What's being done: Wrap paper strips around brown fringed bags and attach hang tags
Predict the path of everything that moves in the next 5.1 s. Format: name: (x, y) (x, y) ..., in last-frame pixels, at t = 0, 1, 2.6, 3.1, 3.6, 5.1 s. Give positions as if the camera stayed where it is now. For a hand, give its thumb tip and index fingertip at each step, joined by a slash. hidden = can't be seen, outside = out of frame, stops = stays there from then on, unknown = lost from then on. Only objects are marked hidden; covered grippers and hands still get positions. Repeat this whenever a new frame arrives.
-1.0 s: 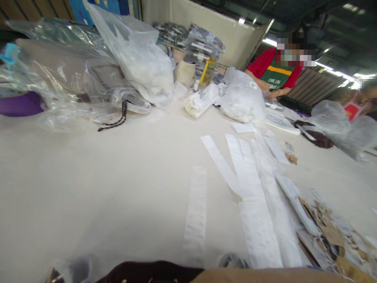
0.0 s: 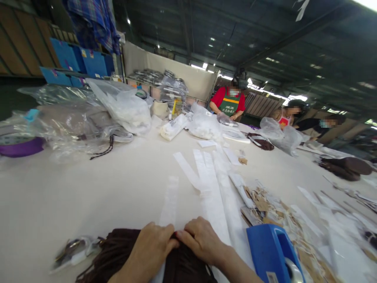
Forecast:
brown fringed bag: (156, 261) outside (155, 236) (151, 263) outside outside
white paper strip: (169, 206) (169, 206) (170, 196) (172, 190) outside outside
left hand: (173, 239)/(172, 244) (166, 261)/(173, 241) (170, 235)/(176, 219) (174, 234)/(176, 220) (169, 262)/(175, 241) outside
right hand: (178, 232)/(187, 246) outside/(169, 272) (172, 177)/(178, 171) (172, 193)/(181, 178) outside outside

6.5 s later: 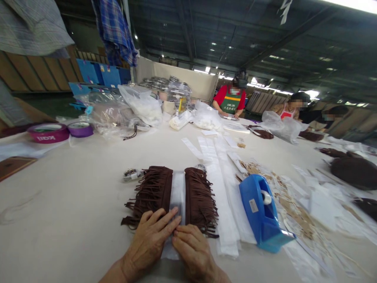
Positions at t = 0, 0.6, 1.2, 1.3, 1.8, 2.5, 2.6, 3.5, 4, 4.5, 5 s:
white paper strip: (178, 198) (178, 200) (177, 199) (178, 198) (177, 201) (177, 189) (177, 192) (186, 145) (185, 133) (180, 198) (178, 202)
left hand: (167, 228)/(180, 219) (165, 229)/(178, 224) (169, 236)/(181, 227) (169, 234)/(182, 224) (161, 231)/(169, 219) (158, 234)/(170, 194) (158, 236)/(170, 194) (163, 229)/(180, 203) (164, 216)/(184, 202) (165, 222)/(183, 196) (159, 225)/(179, 209)
right hand: (180, 248)/(170, 243) (176, 254)/(169, 253) (178, 253)/(169, 251) (182, 245)/(170, 238) (186, 226)/(172, 223) (184, 200)/(180, 205) (183, 206)/(180, 212) (188, 125)/(187, 131) (188, 110)/(187, 118) (177, 235)/(168, 229) (175, 249)/(166, 240)

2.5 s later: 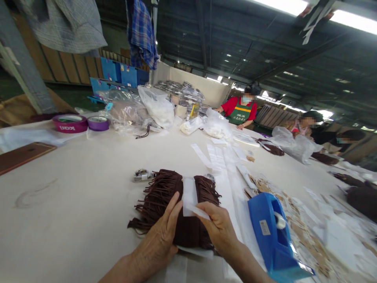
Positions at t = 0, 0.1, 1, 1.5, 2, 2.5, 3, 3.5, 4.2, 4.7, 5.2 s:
white paper strip: (190, 198) (189, 201) (202, 153) (202, 141) (189, 206) (188, 211) (188, 213) (187, 210) (185, 216) stops
left hand: (164, 242)/(182, 202) (164, 244)/(182, 202) (169, 237)/(188, 211) (170, 222)/(191, 210) (171, 230)/(192, 204) (165, 232)/(188, 219) (169, 233)/(188, 232) (186, 246)/(193, 247) (183, 243)/(193, 245) (183, 250)/(192, 242) (183, 251)/(193, 243)
right hand: (198, 211)/(192, 215) (195, 217)/(190, 222) (207, 133)/(205, 139) (208, 118)/(206, 126) (185, 248)/(177, 239) (184, 264)/(175, 252) (184, 270)/(173, 256) outside/(178, 270) outside/(180, 282) outside outside

